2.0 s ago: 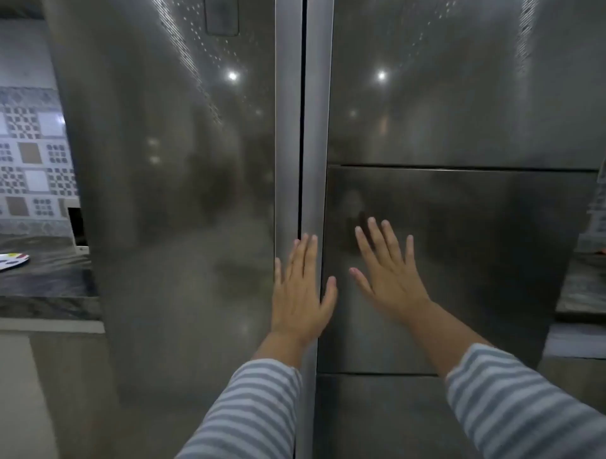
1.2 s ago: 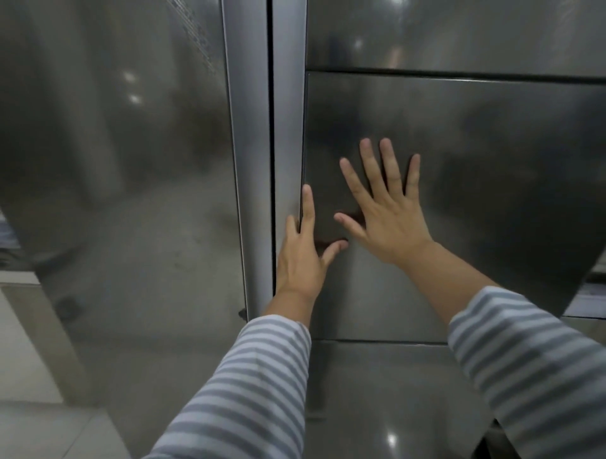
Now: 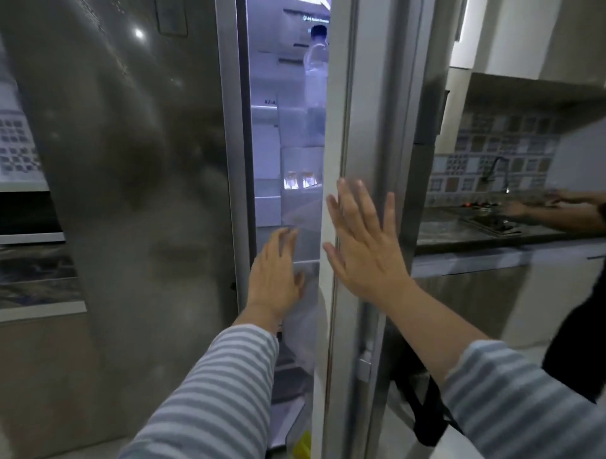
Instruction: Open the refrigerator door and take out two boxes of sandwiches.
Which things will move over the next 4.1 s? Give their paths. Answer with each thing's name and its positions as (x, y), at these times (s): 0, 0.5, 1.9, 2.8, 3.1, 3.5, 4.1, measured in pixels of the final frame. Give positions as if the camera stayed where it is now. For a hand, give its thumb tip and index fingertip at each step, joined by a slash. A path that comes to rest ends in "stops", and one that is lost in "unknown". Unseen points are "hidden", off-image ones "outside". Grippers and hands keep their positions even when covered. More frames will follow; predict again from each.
steel refrigerator door: (383, 227) (426, 231) (446, 248) stops
left hand: (302, 269)/(295, 227) (386, 294)/(367, 224) (333, 334)/(330, 292) (307, 269)/(303, 273) (304, 225)/(299, 222) (295, 182)/(291, 177) (293, 183)/(285, 171)
right hand: (327, 241)/(335, 192) (397, 271)/(416, 217) (382, 328)/(369, 279) (327, 273)/(331, 271) (316, 231)/(322, 232) (310, 183)/(313, 183) (300, 181)/(307, 170)

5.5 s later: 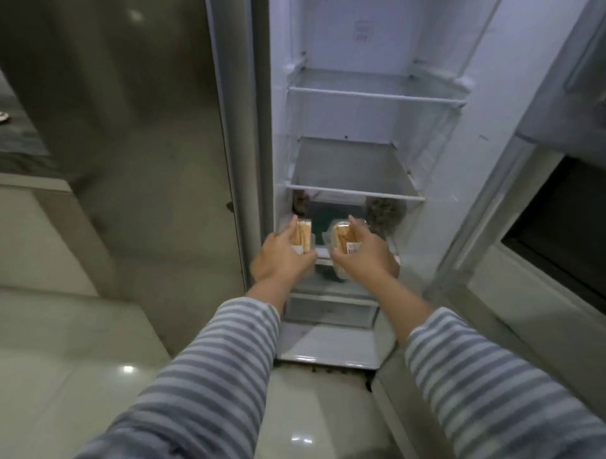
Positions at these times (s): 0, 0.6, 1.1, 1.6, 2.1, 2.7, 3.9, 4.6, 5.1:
clear plastic sandwich box: (299, 238) (106, 317) outside outside outside outside (76, 27) stops
clear plastic sandwich box: (345, 239) (177, 298) outside outside outside outside (103, 31) (95, 31) (95, 31)
left hand: (317, 243)/(296, 211) (121, 318)/(87, 290) outside outside outside outside (81, 30)/(72, 13) (55, 31)/(55, 24) (15, 86)/(24, 88)
right hand: (332, 245)/(351, 214) (160, 315)/(168, 268) outside outside outside outside (91, 31)/(101, 16) (69, 34)/(84, 25) (35, 93)/(46, 94)

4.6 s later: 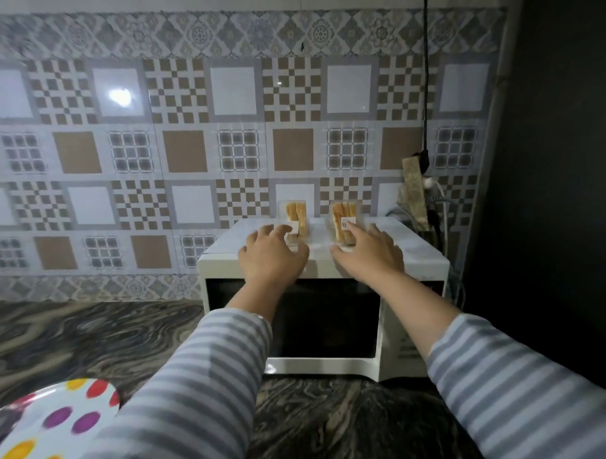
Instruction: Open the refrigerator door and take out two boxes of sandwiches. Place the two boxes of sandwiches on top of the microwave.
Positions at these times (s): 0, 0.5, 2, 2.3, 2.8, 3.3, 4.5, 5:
left hand: (302, 239)/(287, 223) (286, 452)/(277, 425) unknown
right hand: (333, 242)/(347, 218) outside/(344, 432) unknown

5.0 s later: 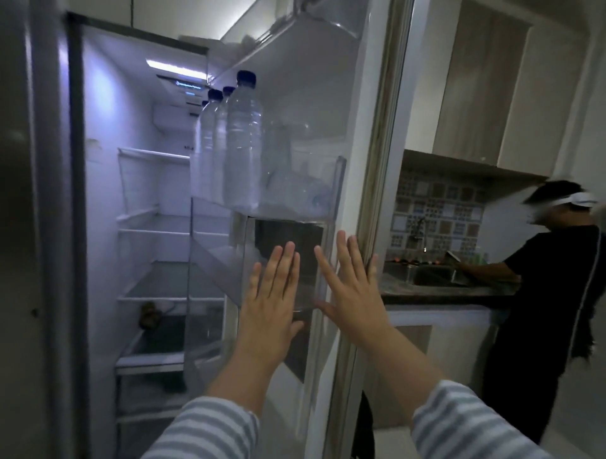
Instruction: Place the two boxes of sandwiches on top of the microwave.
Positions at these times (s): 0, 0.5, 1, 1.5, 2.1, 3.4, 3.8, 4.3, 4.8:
steel refrigerator door: (298, 260) (293, 265) (249, 259) (160, 257) (156, 257) (172, 235) (166, 237) stops
left hand: (307, 316)/(290, 252) (277, 326)/(261, 251) (177, 326)/(159, 241) (74, 291)/(44, 238) (103, 318)/(88, 261) (108, 270)/(92, 230) (83, 275)/(81, 240) outside outside
right hand: (315, 305)/(320, 244) (290, 306)/(295, 244) (193, 302)/(193, 236) (80, 286)/(79, 250) (126, 299)/(131, 255) (121, 268)/(120, 231) (104, 271)/(101, 241) outside outside

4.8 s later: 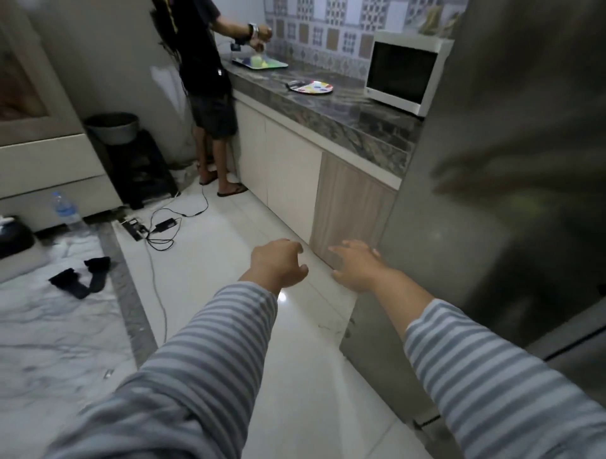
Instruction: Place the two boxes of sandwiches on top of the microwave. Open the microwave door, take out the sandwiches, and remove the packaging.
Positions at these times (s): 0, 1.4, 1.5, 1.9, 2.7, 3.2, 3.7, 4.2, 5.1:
white microwave door with dark window: (401, 73) (401, 73) (401, 73) (401, 73) (401, 73) (396, 57) (396, 60) (397, 62) (386, 65)
left hand: (307, 262)/(302, 247) (311, 108)/(313, 105) (319, 101)/(322, 96) (366, 83)/(377, 67) (435, 76)/(441, 43) (434, 80)/(438, 44) (433, 80)/(439, 45) (422, 65)/(433, 44) (410, 41)/(418, 33)
right hand: (331, 270)/(330, 244) (318, 109)/(321, 105) (325, 102)/(329, 98) (378, 89)/(385, 83) (447, 65)/(453, 33) (447, 68)/(454, 33) (446, 69)/(459, 34) (443, 64)/(457, 32) (417, 50)/(436, 33)

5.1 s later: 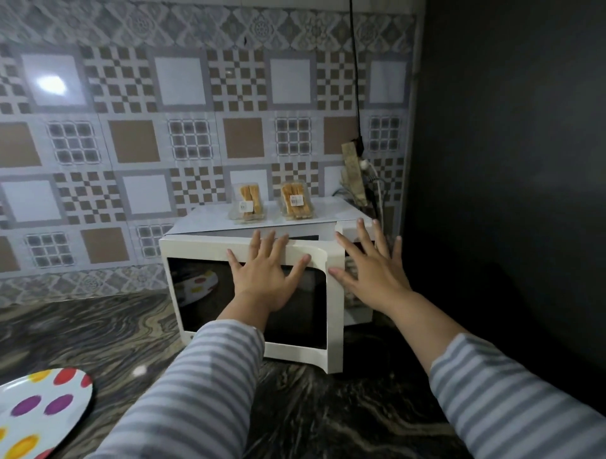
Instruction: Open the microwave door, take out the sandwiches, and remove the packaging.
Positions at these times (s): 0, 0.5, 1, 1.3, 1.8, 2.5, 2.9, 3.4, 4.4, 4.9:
clear plastic sandwich box: (248, 203) (248, 203) (248, 203) (248, 203) (248, 203) (252, 200) (250, 203) (241, 267) (274, 375) (272, 392)
clear plastic sandwich box: (296, 201) (296, 201) (296, 201) (296, 201) (296, 201) (291, 196) (292, 200) (299, 260) (350, 367) (353, 375)
white microwave door with dark window: (251, 301) (200, 353) (116, 405) (98, 398) (137, 282) stops
left hand: (305, 254)/(287, 231) (220, 302)/(220, 269) (26, 316)/(103, 300) (24, 300)/(84, 298) (218, 239)/(216, 220) (265, 197)/(247, 179) (262, 205)/(244, 182) (262, 267)/(236, 234) (292, 385)/(269, 349) (248, 392)/(242, 360)
right hand: (330, 264)/(338, 228) (232, 345)/(256, 289) outside/(46, 351) outside/(49, 335) (238, 247)/(249, 233) (279, 196)/(288, 174) (280, 205)/(290, 179) (281, 266)/(296, 229) (334, 373)/(344, 332) (281, 408)/(280, 382)

